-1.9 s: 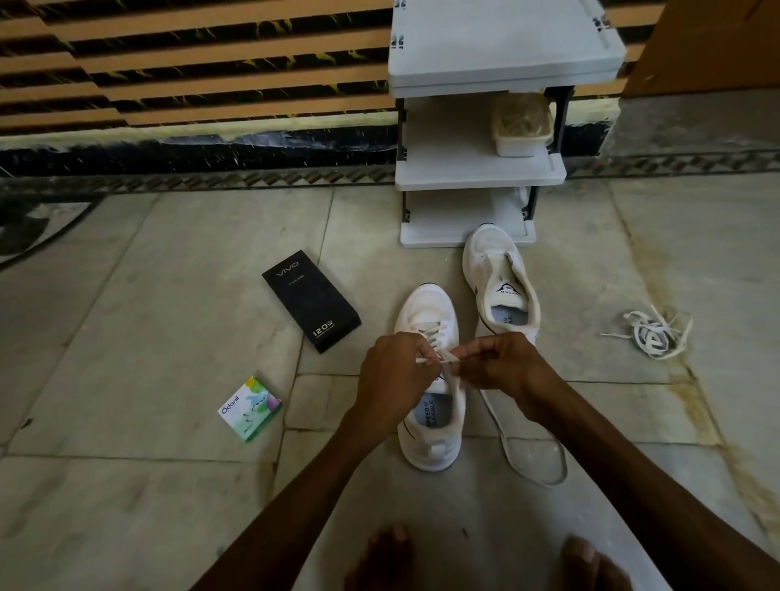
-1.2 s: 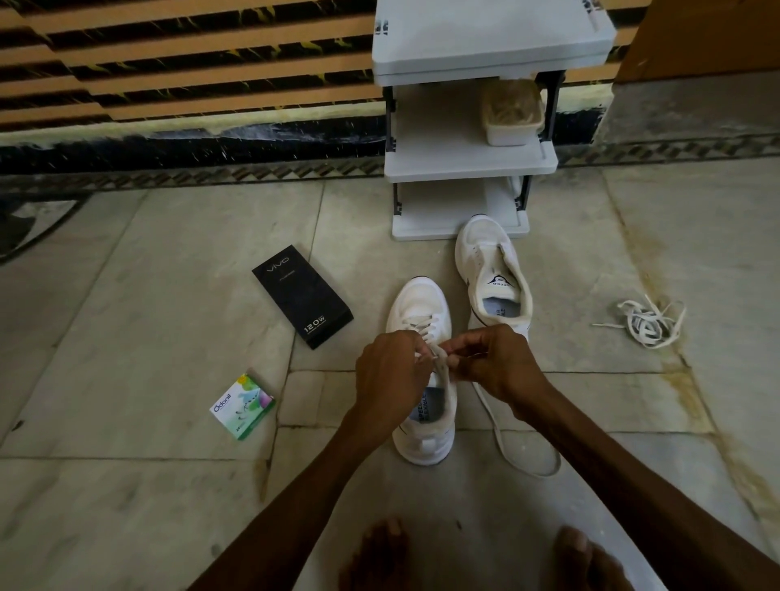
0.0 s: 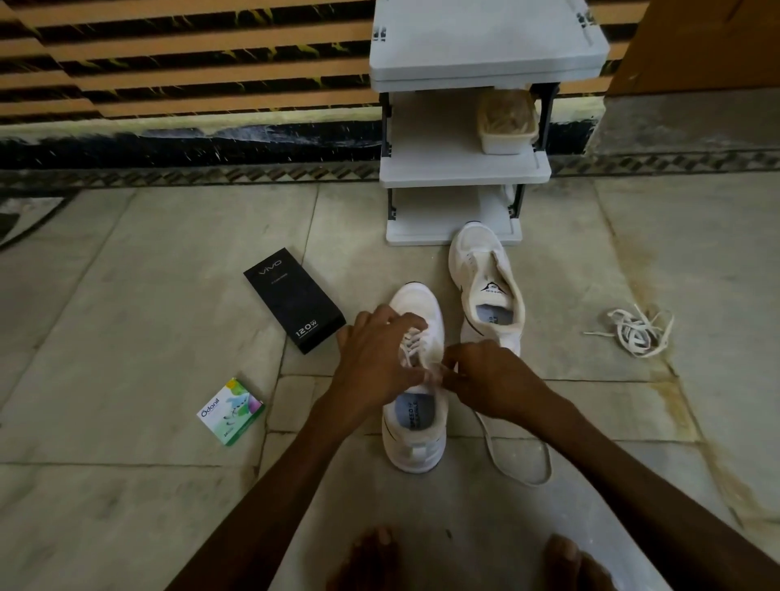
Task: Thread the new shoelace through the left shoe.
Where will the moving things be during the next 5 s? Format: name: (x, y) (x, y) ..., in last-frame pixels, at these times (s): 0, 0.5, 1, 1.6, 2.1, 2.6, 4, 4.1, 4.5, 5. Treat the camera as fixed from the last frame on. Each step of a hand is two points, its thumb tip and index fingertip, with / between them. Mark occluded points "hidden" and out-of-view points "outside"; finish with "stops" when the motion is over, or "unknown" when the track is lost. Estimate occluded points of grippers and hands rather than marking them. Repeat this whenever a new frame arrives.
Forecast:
white shoelace: (433, 368) (448, 357) (440, 368) (430, 357) (444, 311) (450, 304) (409, 348) stops
left hand: (434, 371)/(420, 321) (436, 370)/(426, 346) (416, 369)/(410, 337) (409, 366)/(421, 344) (426, 273)/(439, 271) (424, 264)/(431, 267) (395, 369)/(397, 363) (395, 368)/(396, 363) (396, 365)/(400, 360) (392, 373)/(398, 362)
right hand: (438, 373)/(448, 372) (457, 288)/(459, 323) (477, 360)/(475, 363) (440, 341)/(446, 357) (456, 352)/(471, 366) (454, 347)/(449, 348) (409, 360)/(417, 355) (408, 361)/(417, 356) (400, 366)/(406, 351) (410, 376)/(411, 362)

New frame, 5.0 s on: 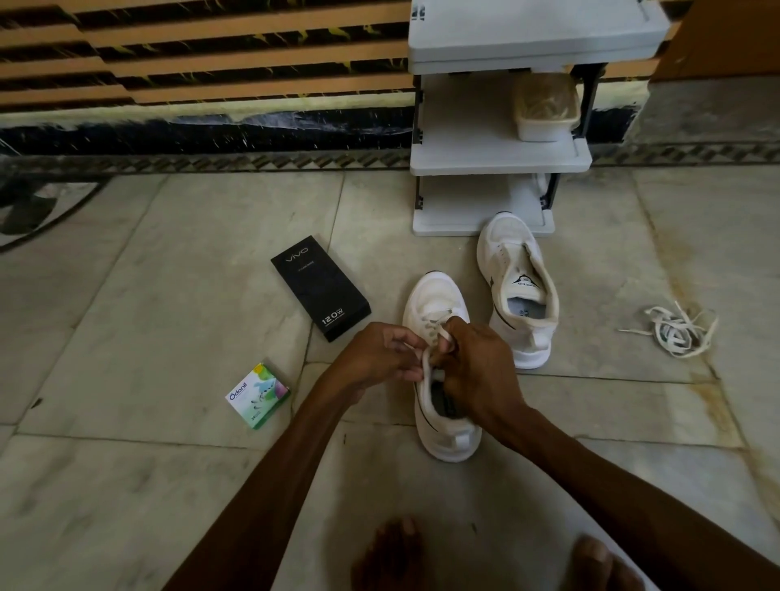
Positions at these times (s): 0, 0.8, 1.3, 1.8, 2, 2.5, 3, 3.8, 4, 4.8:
white sneaker: (440, 366) (440, 370) (441, 371) (441, 372) (442, 373) (445, 375) (443, 375) (448, 376) (449, 377) (457, 376)
white shoelace: (439, 336) (443, 340) (438, 337) (434, 338) (434, 339) (439, 341) (406, 330) (414, 309) (422, 306) (462, 353)
left hand: (420, 364)/(426, 353) (427, 363)/(428, 357) (427, 360)/(429, 357) (429, 360)/(434, 357) (432, 364)/(436, 361) (434, 354)/(436, 355) (342, 275)/(347, 278) (372, 229)/(367, 237) (389, 224)/(385, 231) (462, 365)/(462, 357)
right hand: (439, 368)/(440, 353) (439, 363)/(453, 361) (446, 380)/(450, 346) (448, 361)/(439, 344) (453, 371)/(439, 349) (452, 364)/(441, 345) (449, 365)/(451, 343) (444, 371)/(475, 341) (442, 371)/(474, 345) (481, 377)/(482, 365)

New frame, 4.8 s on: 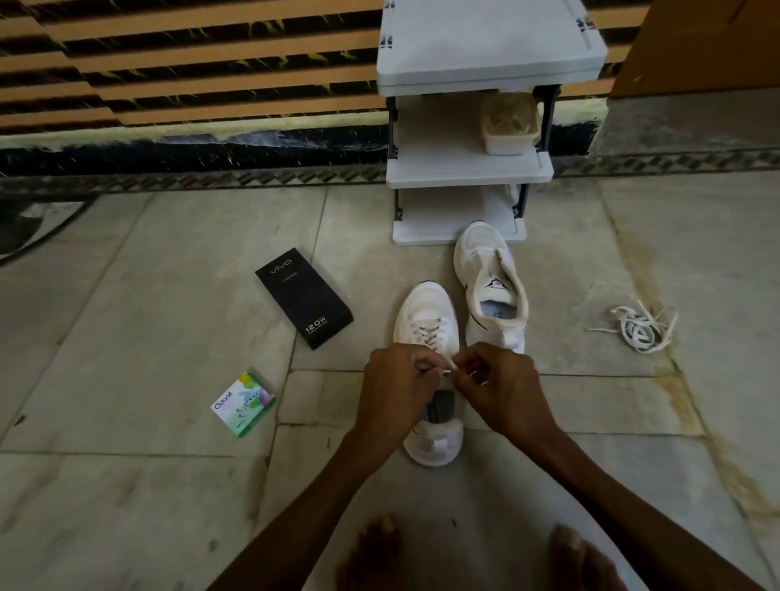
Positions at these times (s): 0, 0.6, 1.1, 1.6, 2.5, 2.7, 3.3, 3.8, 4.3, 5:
white shoelace: (438, 353) (440, 351) (439, 353) (439, 353) (445, 353) (443, 355) (464, 348) (442, 352) (442, 357) (452, 363)
left hand: (437, 365)/(438, 358) (444, 372)/(450, 361) (443, 375)/(446, 378) (449, 380)/(439, 361) (479, 376)/(433, 325) (459, 371)/(427, 333) (444, 354)/(440, 350) (439, 358)/(456, 325) (425, 368)/(427, 337) (419, 357)/(430, 360)
right hand: (456, 376)/(456, 365) (453, 379)/(463, 359) (447, 379)/(464, 354) (448, 377)/(468, 356) (450, 382)/(462, 349) (452, 375)/(463, 348) (528, 301)/(543, 278) (459, 377)/(461, 374) (474, 339)/(472, 341) (466, 354)/(466, 351)

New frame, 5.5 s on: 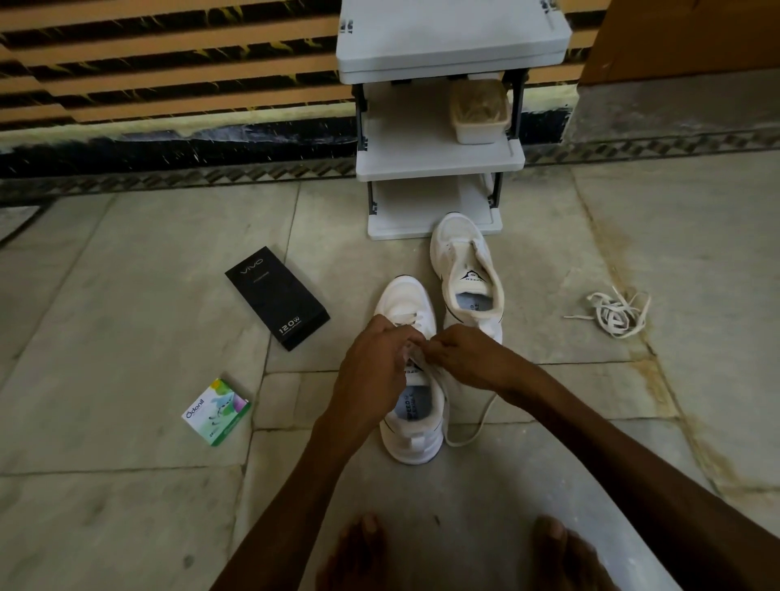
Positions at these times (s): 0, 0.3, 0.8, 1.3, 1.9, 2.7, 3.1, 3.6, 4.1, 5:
white shoelace: (420, 345) (435, 314) (426, 331) (423, 351) (415, 347) (410, 334) (391, 350) (392, 355) (387, 326) (404, 334)
left hand: (409, 350)/(414, 332) (421, 313)/(426, 318) (404, 277)/(418, 276) (398, 371)/(390, 367) (385, 372)/(390, 365) (377, 371)/(385, 365) (340, 331)/(333, 350) (366, 353)/(376, 332) (347, 279)/(356, 276) (402, 374)/(383, 330)
right hand: (421, 343)/(435, 369) (440, 290)/(449, 326) (458, 417)/(462, 425) (411, 364)/(416, 366) (397, 366)/(410, 372) (385, 366)/(408, 364) (404, 382)/(426, 366) (411, 381)/(428, 365) (403, 384)/(431, 352) (405, 362)/(419, 357)

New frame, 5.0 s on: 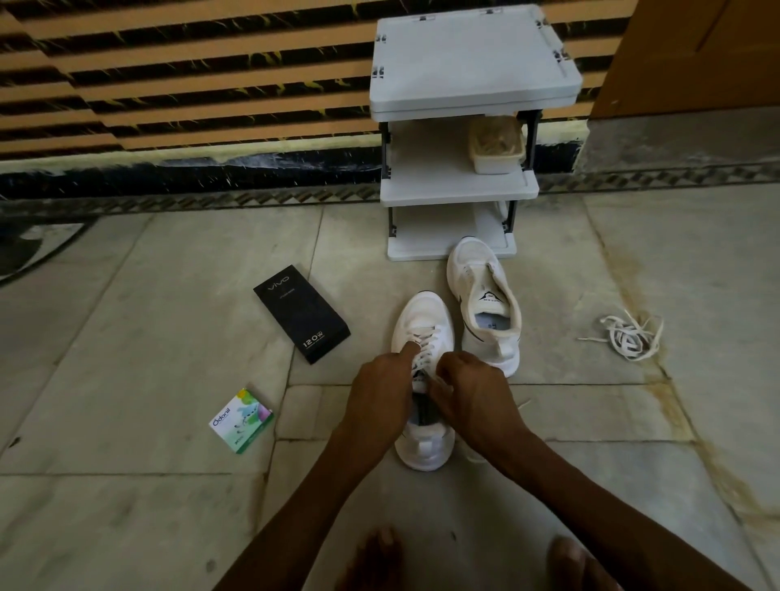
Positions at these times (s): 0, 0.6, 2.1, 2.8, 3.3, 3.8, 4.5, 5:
white sneaker: (423, 380) (412, 376) stops
white shoelace: (424, 350) (411, 354) (391, 266) (389, 267) (406, 339) (409, 351) (398, 319) (415, 329)
left hand: (421, 389)/(403, 345) (401, 358)/(393, 357) (379, 159)/(394, 152) (375, 152)/(385, 136) (381, 314)/(380, 295) (407, 360)/(398, 371) (402, 283)/(411, 292) (422, 333)/(414, 333)
right hand: (425, 376)/(438, 372) (437, 375)/(440, 374) (412, 149)/(392, 165) (402, 126)/(402, 159) (430, 316)/(418, 288) (420, 365)/(443, 377) (386, 334)/(399, 352) (414, 306)/(418, 323)

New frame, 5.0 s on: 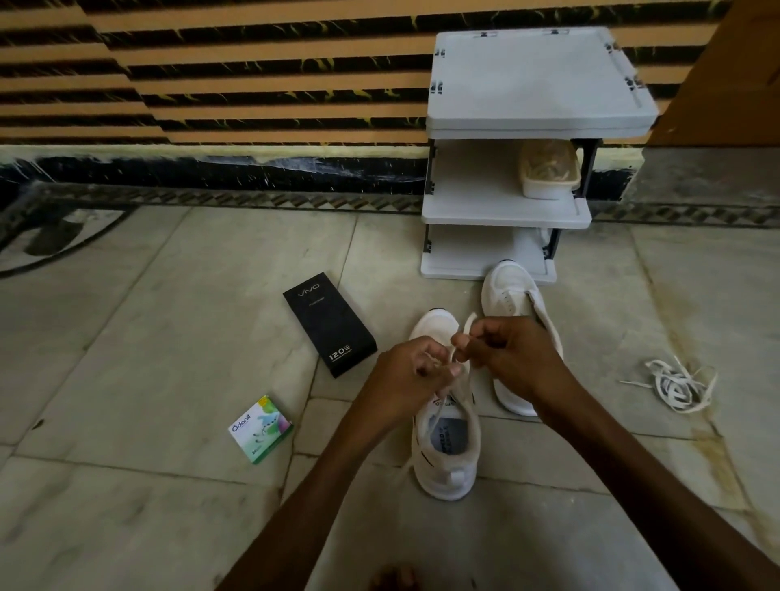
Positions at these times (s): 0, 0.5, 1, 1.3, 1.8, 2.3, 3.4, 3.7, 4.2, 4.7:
white shoelace: (453, 359) (455, 350) (455, 346) (453, 354) (443, 356) (444, 364) (447, 386) (441, 388) (436, 381) (445, 392)
left hand: (461, 365)/(452, 363) (464, 360)/(458, 346) (446, 359)/(442, 339) (465, 369)/(454, 351) (444, 343)/(429, 344) (426, 387)/(419, 384) (434, 355)/(453, 360) (432, 361)/(443, 361) (419, 368)/(431, 358) (410, 376)/(405, 384)
right hand: (455, 335)/(457, 353) (460, 339)/(462, 352) (459, 340)/(459, 352) (465, 345)/(464, 357) (459, 340)/(465, 360) (496, 373)/(511, 343) (482, 343)/(470, 360) (461, 392)/(469, 408) (435, 399)/(438, 415) (497, 393)/(508, 374)

